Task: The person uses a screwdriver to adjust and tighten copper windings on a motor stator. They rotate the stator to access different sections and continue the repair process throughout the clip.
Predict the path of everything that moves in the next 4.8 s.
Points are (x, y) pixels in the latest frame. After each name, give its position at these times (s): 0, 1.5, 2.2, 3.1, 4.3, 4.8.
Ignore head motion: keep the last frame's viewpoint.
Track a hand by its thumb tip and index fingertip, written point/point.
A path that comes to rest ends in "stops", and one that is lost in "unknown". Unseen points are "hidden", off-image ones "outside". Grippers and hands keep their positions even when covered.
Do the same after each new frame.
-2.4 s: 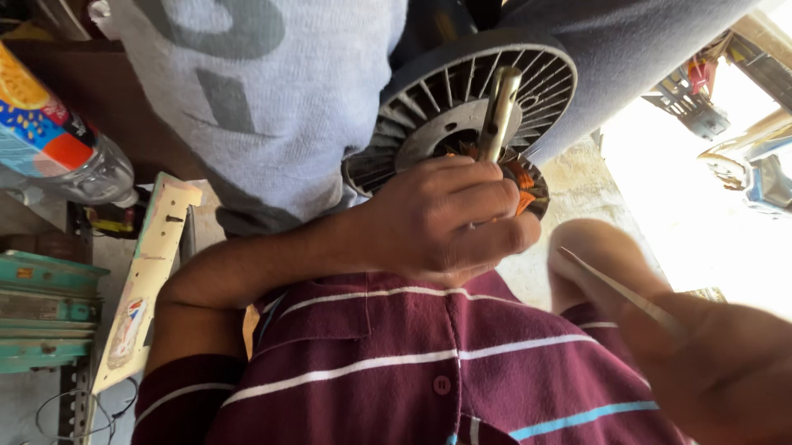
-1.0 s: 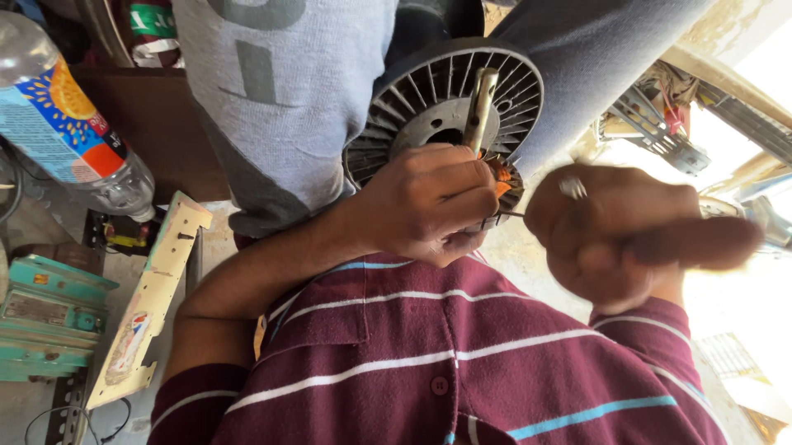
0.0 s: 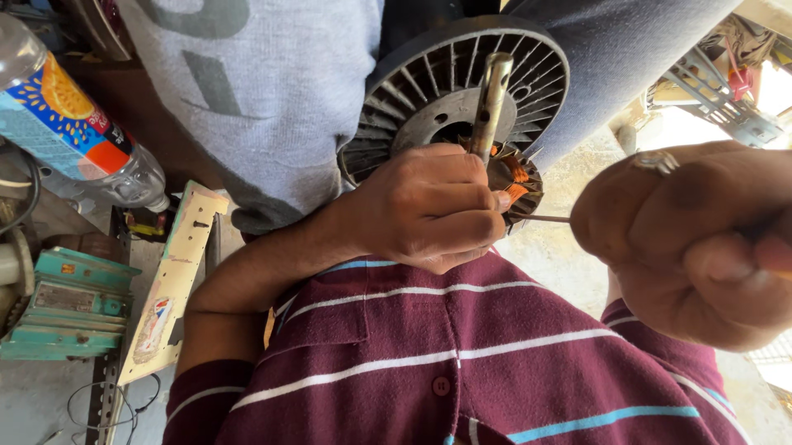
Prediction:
motor stator with copper windings and shaft: (501, 185) (501, 203) (505, 188) (499, 189) (519, 192) (522, 190)
blue-handled screwdriver: (559, 220) hidden (576, 232) (547, 227) (708, 267) (613, 222)
left hand: (510, 221)/(481, 226) (493, 229)/(482, 224) (502, 222)/(481, 224) (495, 214)/(483, 217) (526, 226)/(525, 194) (526, 213)/(526, 203)
right hand: (719, 262)/(743, 270) (713, 195)/(788, 145) (711, 277)/(739, 286) (654, 265)/(609, 272) (756, 297)/(707, 281) outside/(778, 256)

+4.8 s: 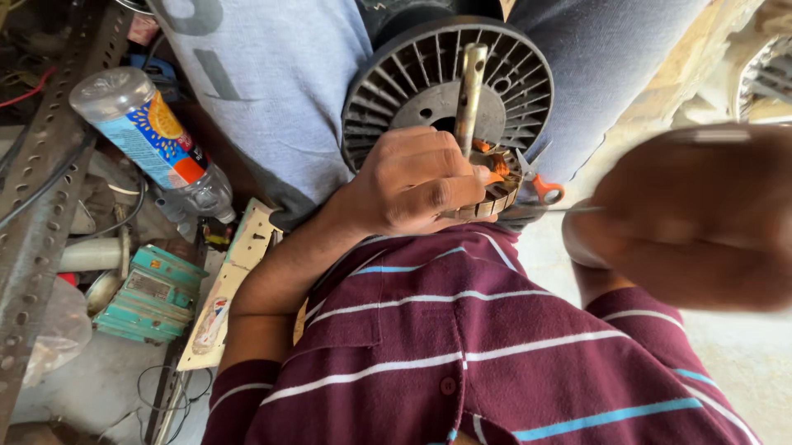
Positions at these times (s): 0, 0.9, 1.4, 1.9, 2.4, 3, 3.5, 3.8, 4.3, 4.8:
motor stator with copper windings and shaft: (485, 180) (488, 200) (473, 181) (491, 212) (478, 176) (485, 198) (489, 202) (487, 205) (486, 200) (481, 200)
blue-handled screwdriver: (582, 210) (684, 189) (709, 309) (626, 300) (599, 262) (534, 281) (519, 288) (510, 294) (496, 290) (490, 300)
left hand: (498, 206)/(481, 187) (508, 233)/(509, 195) (506, 189)/(476, 165) (525, 208)/(506, 199) (497, 190)/(463, 144) (481, 192)/(423, 162) (488, 199)/(453, 175) (487, 199)/(457, 182) stops
right hand: outside/(760, 235) outside/(765, 231) (755, 373)/(739, 311) (630, 322)/(645, 299) (614, 293)/(625, 248) (533, 311)/(544, 281) (517, 300)/(522, 308) (486, 311)/(511, 311) (462, 313)/(495, 316) (450, 319)/(492, 323)

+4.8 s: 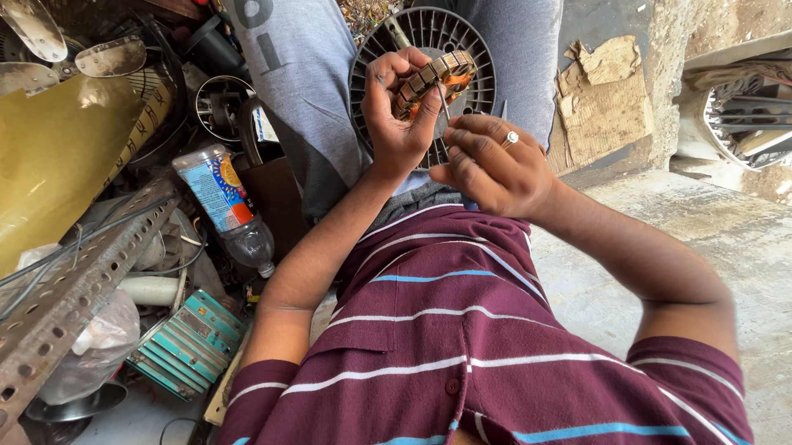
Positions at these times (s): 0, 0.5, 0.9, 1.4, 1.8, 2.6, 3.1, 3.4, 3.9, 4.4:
motor stator with copper windings and shaft: (434, 83) (436, 77) (435, 66) (431, 69) (431, 74) (430, 72) (420, 66) (422, 66) (412, 77) (428, 69)
blue-handled screwdriver: (448, 121) (477, 130) (408, 162) (443, 102) (466, 134) (464, 132) (484, 80) (474, 106) (457, 55) (507, 98)
left hand: (439, 86)/(414, 65) (438, 81)/(415, 53) (414, 81)/(411, 56) (435, 74)/(409, 49) (433, 79)/(406, 54) (431, 75)/(409, 47) (430, 72)/(413, 54) (431, 71)/(412, 53) (430, 73)/(411, 49) (435, 76)/(406, 42)
right hand: (427, 163)/(460, 153) (454, 105)/(472, 115) (381, 121)/(415, 131) (420, 167)/(443, 143) (424, 96)/(446, 110) (429, 91)/(453, 108) (446, 64)/(454, 76) (439, 78)/(449, 85) (425, 36)/(436, 53) (481, 85)/(482, 88)

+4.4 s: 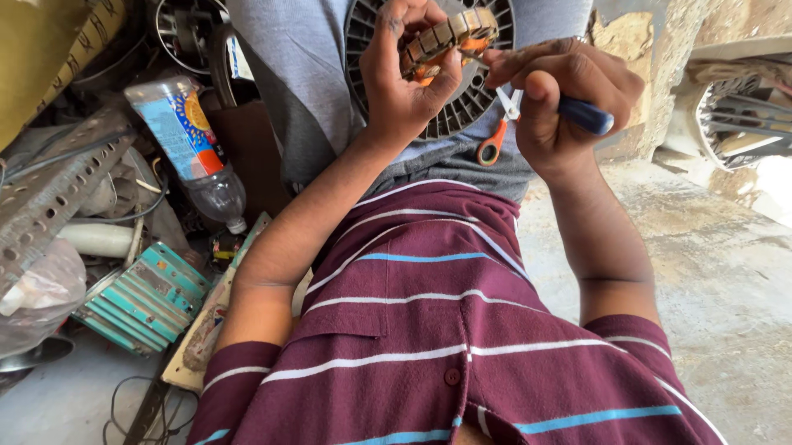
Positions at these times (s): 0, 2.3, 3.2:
motor stator with copper windings and shaft: (449, 42) (472, 61) (408, 64)
left hand: (455, 50)/(429, 5) (452, 21)/(445, 18) (419, 44)/outside

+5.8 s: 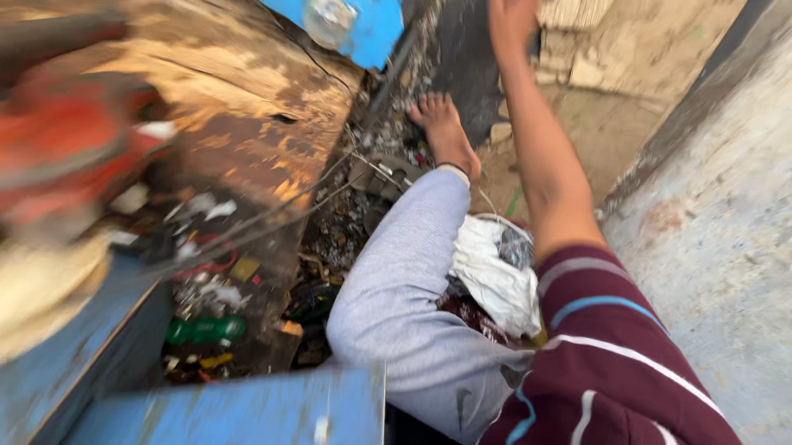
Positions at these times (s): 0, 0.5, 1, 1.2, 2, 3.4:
motor stator with copper windings and shaft: hidden outside (327, 390) (324, 395) (331, 402) outside
blue-handled screwdriver: hidden (496, 199) (365, 368) (371, 385) (419, 354) outside
left hand: (481, 135)/(437, 111) outside/(335, 411) (299, 399)/(287, 353) (293, 413)/(283, 361) (315, 422)/(297, 367) outside
right hand: (465, 0)/outside (500, 209)/(488, 213) (380, 376)/(383, 374) (373, 384)/(381, 391) (392, 356)/(419, 343) outside

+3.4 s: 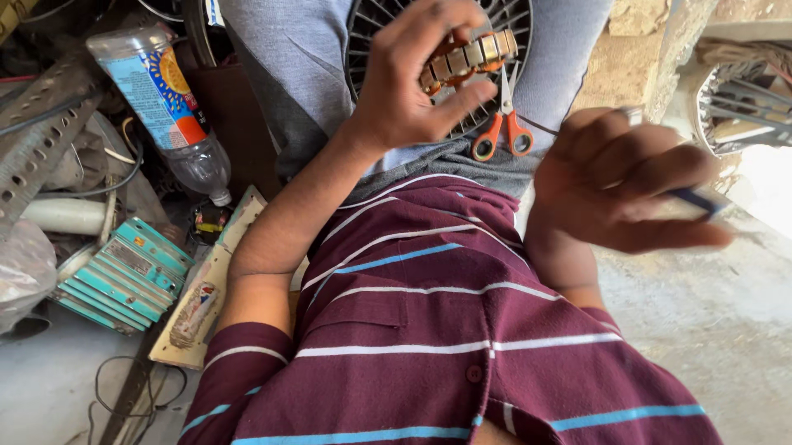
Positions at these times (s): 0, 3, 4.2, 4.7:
motor stator with copper windings and shaft: (468, 62) (487, 89) (464, 74) (460, 76)
blue-handled screwdriver: (631, 176) (544, 64) (548, 37) (490, 35)
left hand: (493, 83)/(475, 32) (521, 76)/(519, 65) (463, 107)/(462, 98) (458, 100)/(452, 102)
right hand: (729, 238)/(643, 190) (500, 18)/outside outside/(624, 40) outside/(603, 33)

